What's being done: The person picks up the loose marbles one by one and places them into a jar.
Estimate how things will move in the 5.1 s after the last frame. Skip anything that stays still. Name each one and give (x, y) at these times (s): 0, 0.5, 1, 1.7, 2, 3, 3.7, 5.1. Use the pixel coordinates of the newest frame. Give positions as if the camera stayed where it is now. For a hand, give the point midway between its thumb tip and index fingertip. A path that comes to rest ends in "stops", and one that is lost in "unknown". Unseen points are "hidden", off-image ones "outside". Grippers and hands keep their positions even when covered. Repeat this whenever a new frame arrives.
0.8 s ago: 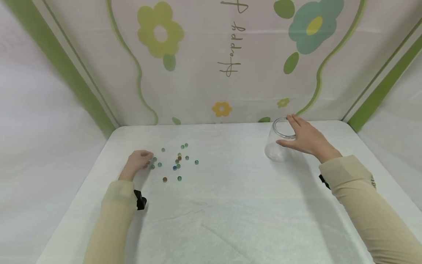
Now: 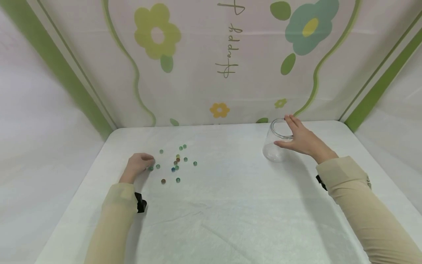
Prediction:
clear glass jar: (278, 140) (276, 140) (265, 140) (248, 142) (241, 143) (235, 144) stops
green glass marble: (153, 161) (153, 161) (157, 156) (165, 148) (174, 144) (208, 132) (222, 130) (230, 128)
left hand: (151, 161) (151, 158) (154, 156) (163, 147) (172, 142) (207, 131) (222, 128) (230, 126)
right hand: (282, 129) (280, 129) (267, 129) (249, 131) (242, 133) (237, 134) (237, 132) (240, 131)

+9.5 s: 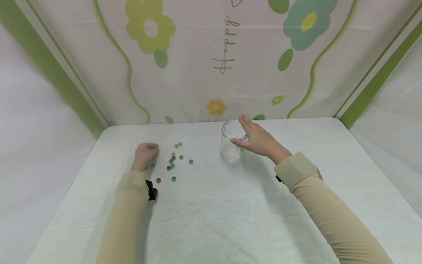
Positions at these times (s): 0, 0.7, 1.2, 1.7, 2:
green glass marble: (157, 149) (159, 145) (173, 135) (192, 130) (206, 129)
left hand: (155, 148) (156, 143) (169, 133) (189, 129) (205, 128)

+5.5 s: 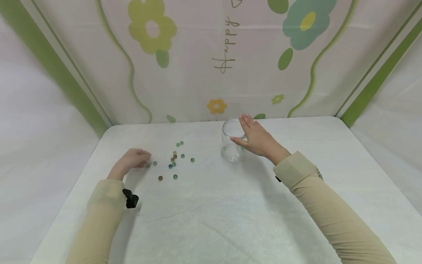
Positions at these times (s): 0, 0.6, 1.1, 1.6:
green glass marble: (148, 166) (148, 164) (149, 163) (154, 154)

